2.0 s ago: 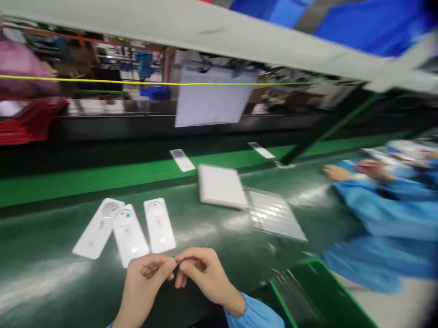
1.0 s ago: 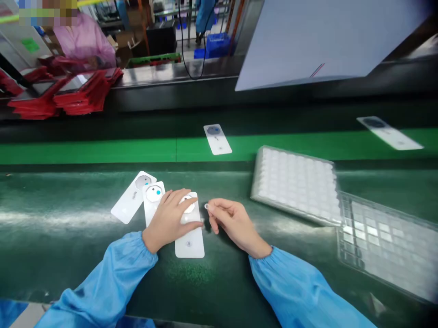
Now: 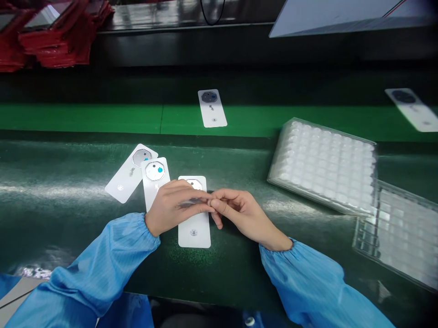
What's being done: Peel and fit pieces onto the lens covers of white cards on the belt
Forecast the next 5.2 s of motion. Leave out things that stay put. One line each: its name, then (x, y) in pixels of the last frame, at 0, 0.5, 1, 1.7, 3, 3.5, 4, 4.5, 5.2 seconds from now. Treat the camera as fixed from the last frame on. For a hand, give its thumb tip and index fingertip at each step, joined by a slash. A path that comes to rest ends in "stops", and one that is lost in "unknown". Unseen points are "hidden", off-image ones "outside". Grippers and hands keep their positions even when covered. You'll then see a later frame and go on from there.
white card with round lens cover: (194, 215) (194, 215) (195, 218) (215, 219) (239, 215) (207, 213) (216, 234) (218, 232) (212, 233)
white card with round lens cover: (212, 108) (212, 108) (212, 108) (212, 108) (193, 204) (185, 187) stops
tiny round lens piece: (209, 200) (209, 196) (208, 207) hidden hidden hidden (211, 206) (213, 205) (218, 206)
left hand: (214, 210)/(213, 199) (211, 210)/(206, 177) (207, 209)/(199, 181) (210, 180)/(211, 174) (210, 201)/(212, 154) (198, 194)/(193, 175) (211, 209)/(211, 212) (212, 214)/(211, 202) (212, 221)/(205, 185)
right hand: (210, 201)/(210, 214) (209, 198)/(209, 208) (208, 210)/(208, 212) (212, 201)/(211, 203) (238, 190)/(230, 190) (216, 204)/(214, 208) (214, 207)/(210, 213) (216, 202)/(214, 211) (220, 204)/(220, 214)

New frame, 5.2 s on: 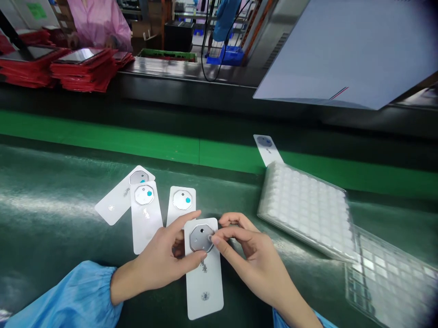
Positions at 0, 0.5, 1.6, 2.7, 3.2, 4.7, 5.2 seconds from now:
white card with round lens cover: (203, 268) (204, 269) (212, 274) (204, 256) (206, 259) (198, 262) (202, 264)
tiny round lens piece: (211, 238) (210, 238) (215, 240) (208, 227) (208, 232) (205, 241) (210, 236)
left hand: (204, 255)/(200, 213) (205, 256)/(201, 216) (208, 254)/(197, 211) (203, 244)/(192, 205) (201, 249)/(197, 211) (205, 247)/(206, 248) (204, 252)/(202, 227)
right hand: (213, 235)/(213, 247) (212, 236)/(212, 247) (215, 241)/(214, 236) (215, 236)/(208, 225) (213, 235)/(208, 232) (209, 243)/(205, 243) (215, 236)/(212, 245)

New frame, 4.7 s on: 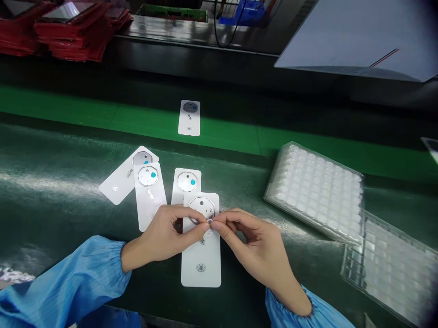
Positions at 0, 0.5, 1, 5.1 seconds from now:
clear plastic grid tray: (391, 267) (391, 267) (391, 267) (367, 242)
left hand: (209, 227)/(210, 228) (208, 231)/(206, 208) (208, 233)/(207, 197) unknown
right hand: (213, 224)/(209, 224) (220, 217)/(216, 225) (219, 218)/(218, 229) outside

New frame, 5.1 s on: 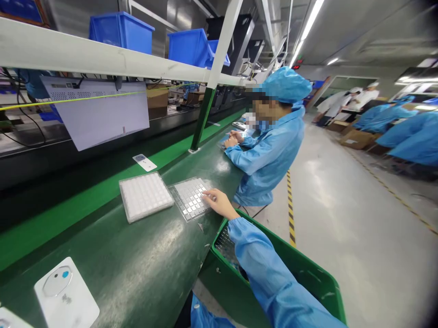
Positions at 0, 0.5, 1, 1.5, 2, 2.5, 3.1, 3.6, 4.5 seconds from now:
white card with round lens cover: hidden hidden (125, 278) (195, 271) (202, 265) (217, 258) (236, 261) (228, 232) (217, 222)
clear plastic grid tray: (193, 198) (197, 199) (197, 199) (203, 190) (207, 187) (207, 172) (206, 168) (204, 159) (287, 227)
thin white liner sheet: (188, 190) (188, 190) (188, 190) (200, 192) (232, 191) (238, 197) (229, 190) stops
right hand: (202, 196)/(202, 194) (203, 219)/(208, 195) (209, 214)/(210, 208) (218, 203)/(214, 204) (223, 198)/(220, 199) (214, 194)/(212, 196) (212, 184)/(208, 188) (207, 177)/(204, 181) (310, 255)/(298, 254)

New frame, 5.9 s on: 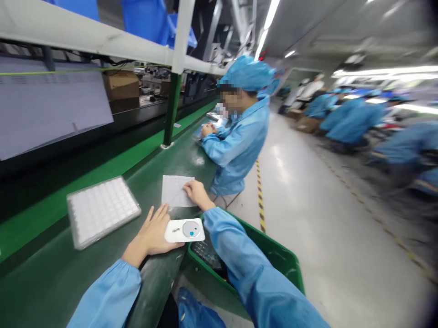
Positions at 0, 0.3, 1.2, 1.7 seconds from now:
white card with round lens cover: (185, 231) (186, 230) (149, 228) outside
thin white liner sheet: (178, 190) (185, 194) (236, 271) hidden
left hand: (185, 246)/(173, 227) (188, 247)/(179, 234) (139, 215)/(156, 229) outside
right hand: (181, 188)/(182, 186) (195, 200)/(196, 199) (231, 238)/(235, 244) (109, 311)/(119, 296)

